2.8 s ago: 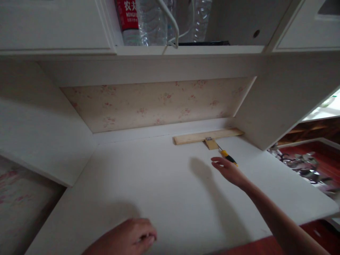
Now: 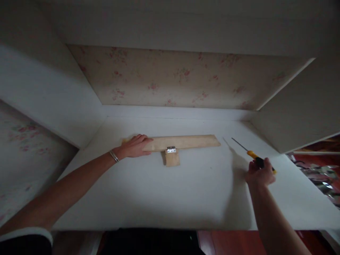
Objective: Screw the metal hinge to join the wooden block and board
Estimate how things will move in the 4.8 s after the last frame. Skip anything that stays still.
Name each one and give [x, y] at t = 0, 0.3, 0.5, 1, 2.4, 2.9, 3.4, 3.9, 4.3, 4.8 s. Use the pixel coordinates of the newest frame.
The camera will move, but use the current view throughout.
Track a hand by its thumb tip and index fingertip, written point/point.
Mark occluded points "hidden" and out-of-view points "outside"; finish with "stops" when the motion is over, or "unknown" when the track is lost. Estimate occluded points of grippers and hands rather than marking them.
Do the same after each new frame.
yellow and black screwdriver: [253, 155] [226, 152] [203, 150] [167, 153] [160, 149] [160, 148] [149, 147] [156, 149] [152, 149] [151, 150]
wooden board with hinged block: [171, 143] [162, 149] [161, 148] [158, 150] [155, 153] [157, 150] stops
left hand: [150, 153]/[153, 141] [138, 157]/[143, 146] [138, 156]/[143, 144] [146, 165]/[147, 162] [152, 160]/[152, 164] [153, 158]/[154, 163] [155, 160]/[156, 162] stops

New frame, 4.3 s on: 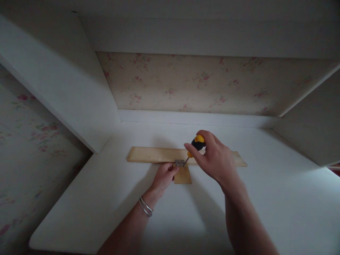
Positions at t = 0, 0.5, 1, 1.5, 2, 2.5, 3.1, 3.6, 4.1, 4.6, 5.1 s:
yellow and black screwdriver: [193, 150] [193, 151] [193, 152] [192, 152] [192, 153] [194, 154] [193, 155] [189, 155] stops
right hand: [190, 145]/[196, 136] [194, 143]/[195, 132] [190, 144]/[194, 131] [192, 144]/[194, 132] [191, 146]/[191, 133] [195, 147]/[196, 136] [193, 142]/[195, 139] [190, 151]/[186, 145] [188, 151]/[193, 149] [193, 157]/[189, 148] [189, 151]/[188, 144]

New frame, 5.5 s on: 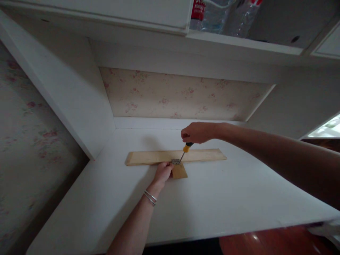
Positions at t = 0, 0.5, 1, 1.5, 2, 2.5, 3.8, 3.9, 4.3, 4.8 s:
right hand: [184, 142]/[185, 141] [184, 145]/[184, 142] [184, 143]/[181, 139] [185, 141]/[186, 139] [184, 142]/[186, 139] [187, 141]/[184, 137] [186, 139]/[183, 136] [186, 142]/[180, 135] [184, 141]/[182, 136] [182, 138]/[183, 136]

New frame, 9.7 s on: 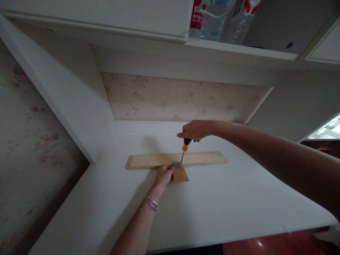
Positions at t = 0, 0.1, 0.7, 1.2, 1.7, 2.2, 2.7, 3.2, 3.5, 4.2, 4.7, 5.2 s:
yellow and black screwdriver: [185, 147] [187, 147] [186, 146] [186, 146] [190, 138] [220, 165] [227, 184] [214, 184] [214, 185] [209, 172] [197, 164] [192, 161]
left hand: [175, 169]/[176, 170] [175, 169]/[176, 170] [175, 169]/[176, 171] [175, 169]/[176, 170] [173, 168]/[174, 172] [181, 168]/[183, 169] [183, 164]/[182, 167] [184, 165]/[180, 168] [184, 162]/[179, 165] [140, 141]/[136, 146] [131, 143]/[127, 145] [130, 144]/[127, 145]
right hand: [179, 137]/[186, 138] [183, 139]/[188, 139] [182, 140]/[181, 135] [183, 141]/[181, 137] [202, 132]/[191, 133] [230, 166]/[225, 161] [241, 189]/[237, 184] [225, 191]/[223, 185] [224, 192]/[222, 186] [221, 174]/[221, 169] [204, 165]/[206, 159] [198, 160]/[200, 155]

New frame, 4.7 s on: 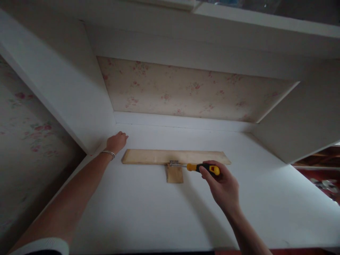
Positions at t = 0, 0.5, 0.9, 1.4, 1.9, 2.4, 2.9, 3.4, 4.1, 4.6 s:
yellow and black screwdriver: [194, 167] [190, 164] [182, 162] [175, 154] [176, 154] [177, 153] [177, 153] [172, 151] stops
left hand: [127, 137]/[124, 138] [127, 138]/[124, 139] [126, 137]/[124, 139] [165, 174]/[166, 175] [171, 167]/[170, 173] stops
right hand: [202, 170]/[205, 163] [196, 164]/[200, 158] [182, 156]/[183, 150] [169, 146]/[181, 142] [173, 147]/[179, 142] [175, 151]/[179, 141] [173, 145]/[181, 140] [170, 149]/[173, 139] [172, 148]/[175, 139] [172, 145]/[175, 143]

